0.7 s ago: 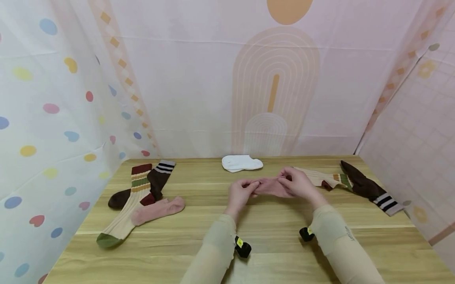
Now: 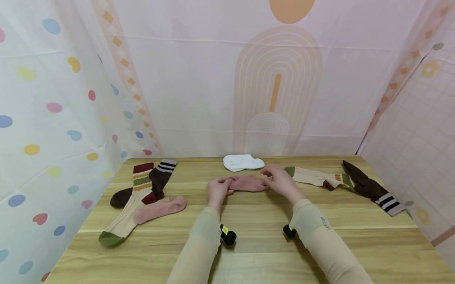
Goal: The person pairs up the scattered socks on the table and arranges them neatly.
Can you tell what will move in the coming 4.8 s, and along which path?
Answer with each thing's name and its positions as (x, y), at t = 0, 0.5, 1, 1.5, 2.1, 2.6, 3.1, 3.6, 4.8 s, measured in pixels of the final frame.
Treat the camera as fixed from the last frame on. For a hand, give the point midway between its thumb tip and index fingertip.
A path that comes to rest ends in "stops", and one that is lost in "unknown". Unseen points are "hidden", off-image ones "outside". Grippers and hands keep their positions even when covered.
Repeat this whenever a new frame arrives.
left hand: (221, 179) (218, 179) (220, 178) (216, 176) (217, 176) (211, 181) (202, 187) (198, 191) (169, 191)
right hand: (251, 175) (246, 182) (243, 183) (244, 183) (245, 181) (238, 186) (231, 192) (226, 197) (204, 200)

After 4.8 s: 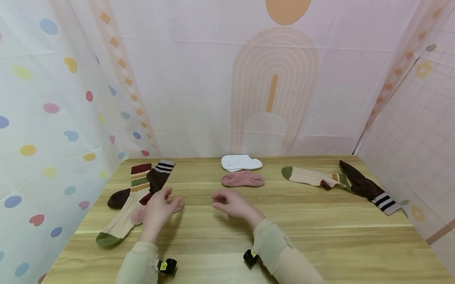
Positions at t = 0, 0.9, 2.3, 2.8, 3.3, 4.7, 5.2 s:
pink ankle sock: (144, 215) (144, 215) (160, 209) (161, 209) (163, 215) (179, 205) (190, 201)
left hand: (166, 192) (141, 199) (129, 208) (129, 210) (134, 217) (150, 204) (160, 200)
right hand: (202, 200) (193, 203) (182, 204) (174, 202) (174, 203) (191, 201) (201, 196)

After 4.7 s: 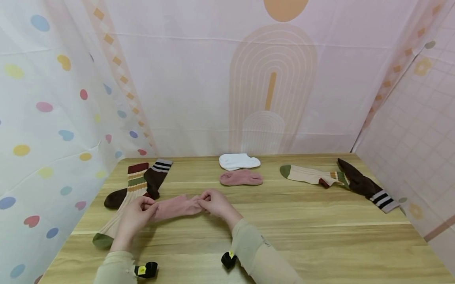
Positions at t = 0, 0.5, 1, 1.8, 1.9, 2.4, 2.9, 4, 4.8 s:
pink ankle sock: (176, 207) (187, 202) (199, 200) (225, 190) (228, 188) (239, 176) stops
left hand: (147, 204) (157, 200) (168, 199) (196, 187) (200, 184) (211, 173) (216, 170) (223, 177) (226, 186)
right hand: (189, 201) (199, 195) (212, 192) (233, 185) (236, 183) (246, 173) (250, 172) (241, 174) (236, 181)

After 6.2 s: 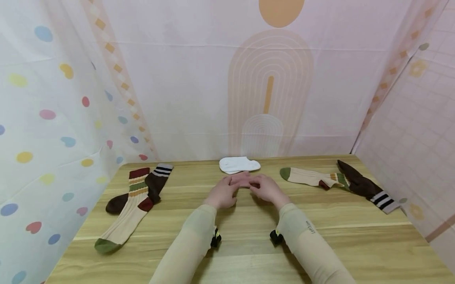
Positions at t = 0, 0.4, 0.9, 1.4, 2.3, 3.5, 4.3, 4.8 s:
beige striped sock with green toe: (318, 178) (318, 178) (318, 178) (318, 178) (318, 178) (316, 176) (312, 184) (305, 195)
left hand: (228, 190) (229, 190) (229, 186) (226, 189) (235, 198) (253, 197) (262, 193) (263, 190)
right hand: (238, 183) (238, 182) (239, 181) (252, 181) (277, 188) (298, 185) (297, 194) (294, 201)

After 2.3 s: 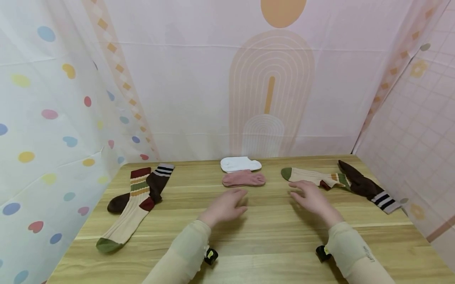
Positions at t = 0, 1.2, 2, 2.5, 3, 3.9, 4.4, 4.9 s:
beige striped sock with green toe: (319, 177) (317, 176) (313, 184) (306, 195) (303, 199) (301, 201) (303, 201) (310, 201)
dark brown sock with gray striped cuff: (365, 187) (365, 187) (362, 186) (358, 190) stops
left hand: (236, 198) (254, 196) (263, 193) (264, 189) (265, 197) (264, 199) (264, 195) (263, 195)
right hand: (278, 188) (299, 185) (298, 194) (295, 201) (292, 207) (291, 208) (294, 200) (313, 192)

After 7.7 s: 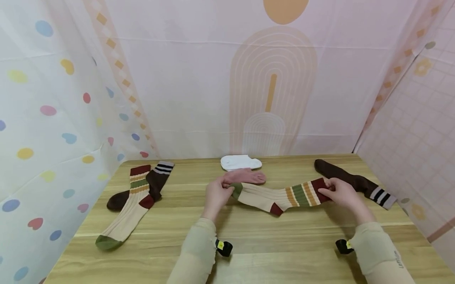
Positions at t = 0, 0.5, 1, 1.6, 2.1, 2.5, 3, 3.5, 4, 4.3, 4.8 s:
beige striped sock with green toe: (279, 199) (262, 206) (250, 206) (248, 203) (247, 200) stops
left hand: (221, 185) (208, 187) (199, 190) (196, 191) (197, 189) (198, 188) (198, 187) (196, 186) (185, 187) (175, 189) (162, 192)
right hand: (311, 189) (294, 193) (280, 193) (278, 191) (277, 188) (276, 186) (276, 186) (276, 187) (276, 187) (276, 186) (272, 179)

